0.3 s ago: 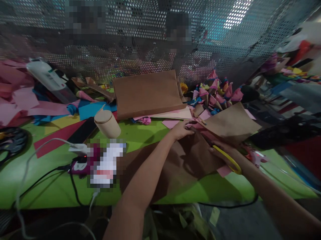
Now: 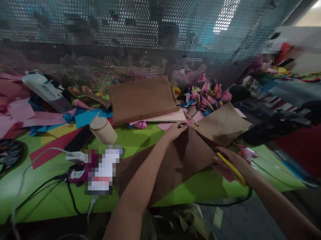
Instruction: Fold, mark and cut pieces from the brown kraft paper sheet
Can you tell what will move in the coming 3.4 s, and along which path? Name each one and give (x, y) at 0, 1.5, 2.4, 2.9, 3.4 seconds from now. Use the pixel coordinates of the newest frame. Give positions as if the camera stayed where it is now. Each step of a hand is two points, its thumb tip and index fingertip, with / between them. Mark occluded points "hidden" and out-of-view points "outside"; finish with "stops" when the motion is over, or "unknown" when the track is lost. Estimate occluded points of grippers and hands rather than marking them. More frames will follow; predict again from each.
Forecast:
yellow and red handled scissors: hidden (210, 163) (218, 165) (229, 165) (209, 128)
brown kraft paper sheet: (171, 161) (159, 158) (159, 158) (159, 158) (156, 166)
brown kraft paper piece: (222, 126) (222, 126) (206, 82) (159, 92) (155, 95)
left hand: (187, 128)/(189, 124) (167, 104)/(165, 104) (174, 89)/(172, 89) (157, 107)/(155, 93) (166, 193)/(169, 168)

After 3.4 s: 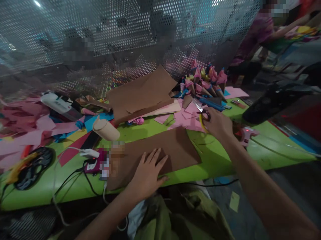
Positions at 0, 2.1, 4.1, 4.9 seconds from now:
yellow and red handled scissors: (202, 113) (192, 121) stops
brown kraft paper sheet: (154, 155) (172, 158) (175, 157) (175, 157)
right hand: (200, 117)/(202, 112) (228, 159)/(223, 151) unknown

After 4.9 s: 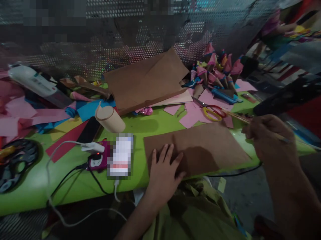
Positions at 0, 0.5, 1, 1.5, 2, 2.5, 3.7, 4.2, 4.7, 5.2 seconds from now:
yellow pencil: (257, 127) (203, 135) (189, 136) (170, 139) (169, 141) (170, 140) (181, 139) (185, 138) (187, 138) (193, 138)
left hand: (183, 170)/(181, 153) (186, 174)/(180, 153) (167, 175)/(163, 157) stops
right hand: (245, 123)/(252, 126) (198, 130)/(192, 131) (175, 136)/(176, 133) (159, 139)/(165, 141) (158, 139)/(164, 142) (160, 139)/(164, 141) (169, 137)/(173, 139) (174, 136)/(177, 138) (177, 136)/(180, 138) (183, 134)/(185, 138)

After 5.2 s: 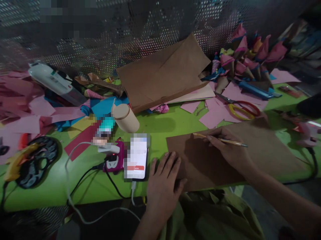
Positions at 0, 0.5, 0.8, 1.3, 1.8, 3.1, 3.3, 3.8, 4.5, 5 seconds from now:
yellow pencil: (220, 139) (223, 139) (226, 139) (229, 139) (234, 139) (241, 138) (243, 138) (244, 137) (258, 167) (271, 192)
left hand: (182, 177)/(181, 158) (181, 176)/(180, 158) (181, 176)/(180, 158) (179, 175)/(180, 158) (179, 174)/(180, 157) (177, 175)/(179, 157) (178, 174)/(180, 157) (175, 173)/(179, 156) (184, 166)/(184, 155) (209, 138)/(205, 126)
right hand: (206, 135)/(208, 139) (210, 135)/(211, 138) (212, 135)/(214, 137) (214, 134)/(216, 137) (220, 134)/(221, 137) (226, 132)/(228, 136) (227, 132)/(229, 136) (229, 132)/(231, 135) (295, 166)/(275, 162) (256, 182)/(246, 176)

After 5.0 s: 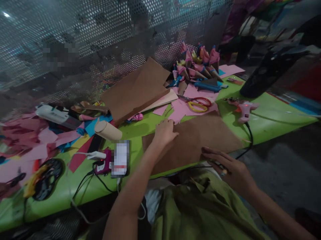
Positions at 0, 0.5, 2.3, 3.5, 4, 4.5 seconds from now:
brown kraft paper sheet: (192, 141) (192, 129) (188, 119) (179, 138) (185, 134) (181, 134)
yellow pencil: (219, 165) hidden hidden hidden (224, 115) (185, 112)
left hand: (177, 133)/(173, 125) (175, 119)/(171, 122) (169, 118)/(153, 88) (163, 129)/(163, 132) (160, 128)/(164, 128) (169, 129)/(173, 128)
right hand: (211, 161)/(202, 157) (217, 149)/(218, 136) (208, 120)/(212, 121) (194, 126)/(201, 124) (198, 121)/(204, 117) (176, 115)/(173, 109)

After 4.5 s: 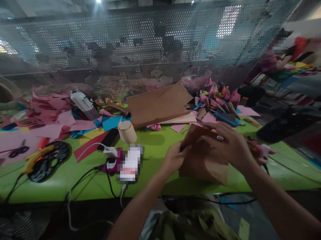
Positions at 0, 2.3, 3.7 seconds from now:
brown kraft paper sheet: (205, 155) (192, 162) (191, 165)
yellow pencil: (216, 135) hidden (225, 186)
left hand: (192, 146)/(194, 146) (176, 179)/(178, 181) (175, 174)/(178, 165)

